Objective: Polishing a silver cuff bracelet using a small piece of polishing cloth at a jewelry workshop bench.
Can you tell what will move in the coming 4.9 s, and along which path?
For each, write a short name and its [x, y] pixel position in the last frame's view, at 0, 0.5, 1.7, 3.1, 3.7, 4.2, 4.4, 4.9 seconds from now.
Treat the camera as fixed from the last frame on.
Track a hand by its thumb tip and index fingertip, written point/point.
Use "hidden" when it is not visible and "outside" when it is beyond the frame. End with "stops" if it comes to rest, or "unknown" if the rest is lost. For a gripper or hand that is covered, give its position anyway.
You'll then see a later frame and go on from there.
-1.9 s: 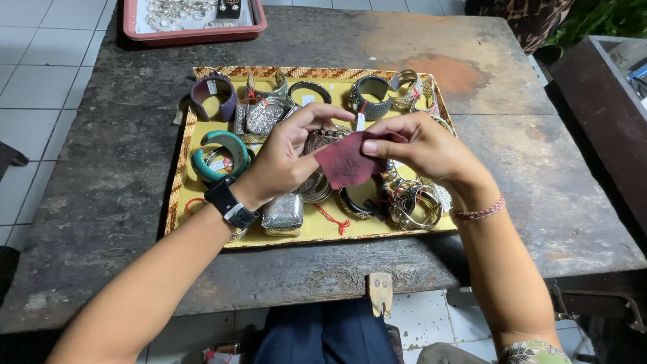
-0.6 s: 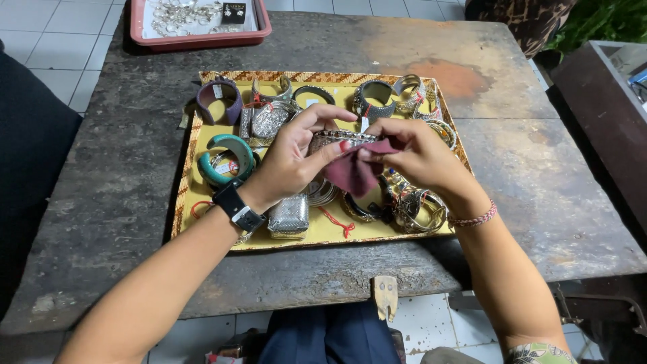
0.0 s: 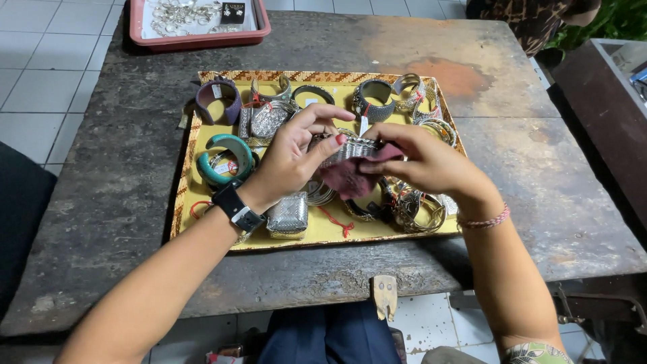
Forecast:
maroon polishing cloth: [356, 173] [363, 174] [346, 167] [366, 159] [364, 161] [363, 164] [370, 160] [381, 157]
left hand: [344, 135]/[353, 111] [340, 133]/[347, 110] [339, 137]/[351, 114] [335, 136]/[337, 151] [343, 136]/[336, 156] [349, 145]/[342, 159] [346, 143]/[340, 161] [356, 172]/[346, 155]
right hand: [361, 166]/[359, 159] [359, 172]/[363, 156] [351, 158]/[364, 163] [384, 144]/[377, 154] [372, 151]/[372, 160] [378, 156]/[381, 167] [378, 159]/[376, 172] [377, 159]/[374, 174]

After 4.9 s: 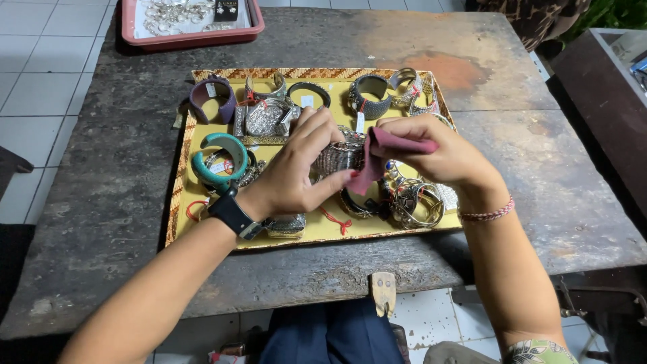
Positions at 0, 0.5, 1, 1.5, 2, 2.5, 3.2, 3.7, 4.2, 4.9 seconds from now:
woven silver bowl-shaped piece: [343, 154] [344, 147] [348, 135] [347, 132] [345, 135] [346, 136] [350, 146] [347, 150] [353, 156] [349, 150]
maroon polishing cloth: [376, 156] [373, 162] [365, 165] [365, 173] [367, 172] [366, 173] [390, 161] [386, 162] [393, 169] [390, 158]
left hand: [351, 171]/[340, 154] [338, 173]/[344, 158] [327, 170]/[345, 163] [325, 171]/[344, 165] [320, 176]/[342, 166] [328, 174]/[343, 165] [355, 177]/[344, 165] [354, 179]/[344, 163] [353, 174]/[343, 164] [352, 157]/[351, 153]
right hand: [372, 157]/[369, 173] [381, 160]/[384, 169] [370, 164]/[374, 167] [359, 167]/[370, 167] [360, 168]/[369, 166] [360, 163]/[367, 159] [379, 166]/[373, 164] [374, 153]/[375, 148] [379, 164]/[366, 138] [377, 161]/[369, 120]

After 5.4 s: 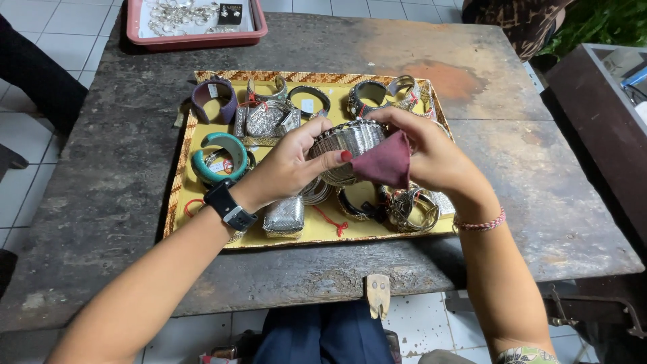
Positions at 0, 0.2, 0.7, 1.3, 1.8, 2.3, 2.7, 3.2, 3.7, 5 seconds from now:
woven silver bowl-shaped piece: [348, 150] [350, 148] [348, 151] [349, 163] [346, 162] [346, 156] [352, 153] [347, 157] stops
maroon polishing cloth: [385, 161] [370, 174] [383, 171] [389, 162] [389, 162] [400, 128] [415, 100] [389, 143] [378, 161] [372, 162]
left hand: [347, 147]/[348, 143] [349, 148]/[348, 144] [349, 152]/[343, 151] [352, 179]/[344, 170] [354, 179]/[341, 169] [350, 165]/[339, 163] [348, 164]/[339, 161] [348, 164]/[339, 159] [351, 169]/[332, 158] [355, 175]/[340, 154]
right hand: [373, 169]/[368, 122] [360, 169]/[362, 114] [373, 172]/[362, 121] [377, 160]/[375, 156] [387, 150]/[371, 143] [392, 115]/[390, 108] [413, 94]/[413, 80] [421, 129]/[375, 133] [371, 160]/[367, 160] [373, 154]/[361, 151]

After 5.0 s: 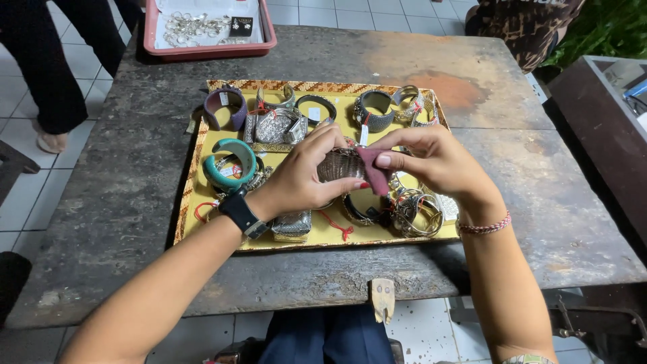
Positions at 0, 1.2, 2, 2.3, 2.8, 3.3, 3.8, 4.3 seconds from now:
maroon polishing cloth: [375, 167] [377, 161] [368, 150] [371, 144] [370, 149] [364, 138] [412, 103] [412, 106]
left hand: [358, 180]/[344, 160] [357, 178]/[343, 160] [358, 179]/[342, 158] [357, 177]/[343, 159] [359, 182]/[343, 160] [371, 177]/[345, 156] [358, 170]/[340, 154] [356, 169]/[337, 151]
right hand: [376, 160]/[365, 157] [371, 177]/[363, 164] [367, 158]/[369, 162] [372, 155]/[358, 152] [366, 161]/[370, 163] [363, 145]/[373, 157] [420, 105]/[405, 104] [412, 114]/[405, 105]

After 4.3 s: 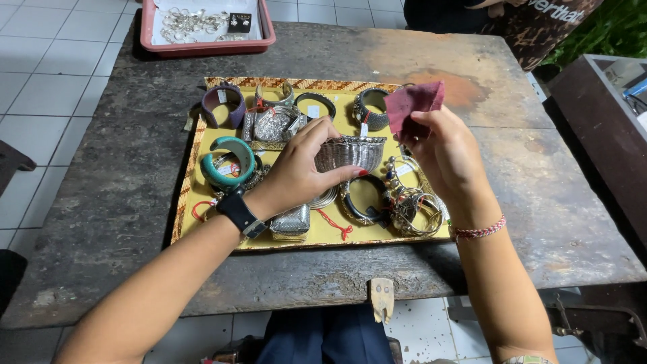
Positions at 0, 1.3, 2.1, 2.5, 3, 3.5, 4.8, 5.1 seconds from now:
maroon polishing cloth: [412, 104] [370, 158] [371, 161] [364, 164] [361, 157] [364, 158] [358, 158] [360, 149]
left hand: [356, 168]/[336, 150] [361, 186]/[349, 161] [348, 176]/[342, 155] [359, 180]/[344, 159] [356, 175]/[344, 158] [357, 177]/[343, 160] [359, 182]/[347, 161] [358, 177]/[345, 157]
right hand: [413, 112]/[406, 104] [364, 169]/[360, 164] [359, 165]/[365, 136] [359, 159]/[359, 152] [351, 155]/[363, 147] [358, 158]/[362, 154] [347, 163]/[352, 164] [358, 152]/[351, 157]

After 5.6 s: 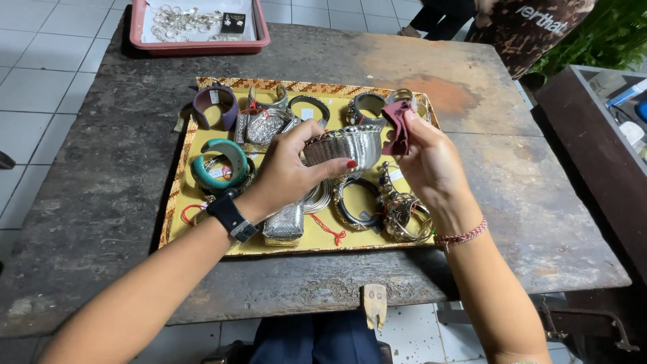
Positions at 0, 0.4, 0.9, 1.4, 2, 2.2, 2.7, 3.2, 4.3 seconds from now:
woven silver bowl-shaped piece: [343, 148] [342, 132] [340, 131] [343, 149] [329, 155] [337, 161] [344, 172] [341, 173] [346, 177]
maroon polishing cloth: [396, 125] [396, 129] [392, 123] [388, 134] [356, 148] [366, 159] [381, 172] [373, 171] [364, 159]
left hand: [351, 162]/[330, 151] [343, 134]/[339, 131] [325, 115]/[336, 108] [350, 165]/[336, 153] [348, 165]/[330, 154] [351, 175]/[338, 162] [354, 187]/[342, 173] [356, 190]/[342, 174] [365, 189]/[350, 170]
right hand: [408, 117]/[394, 113] [394, 124]/[387, 122] [380, 125]/[367, 109] [387, 130]/[385, 117] [375, 145]/[366, 126] [366, 170]/[361, 128] [382, 175]/[367, 169] [369, 169]/[375, 179] [366, 165]/[371, 172]

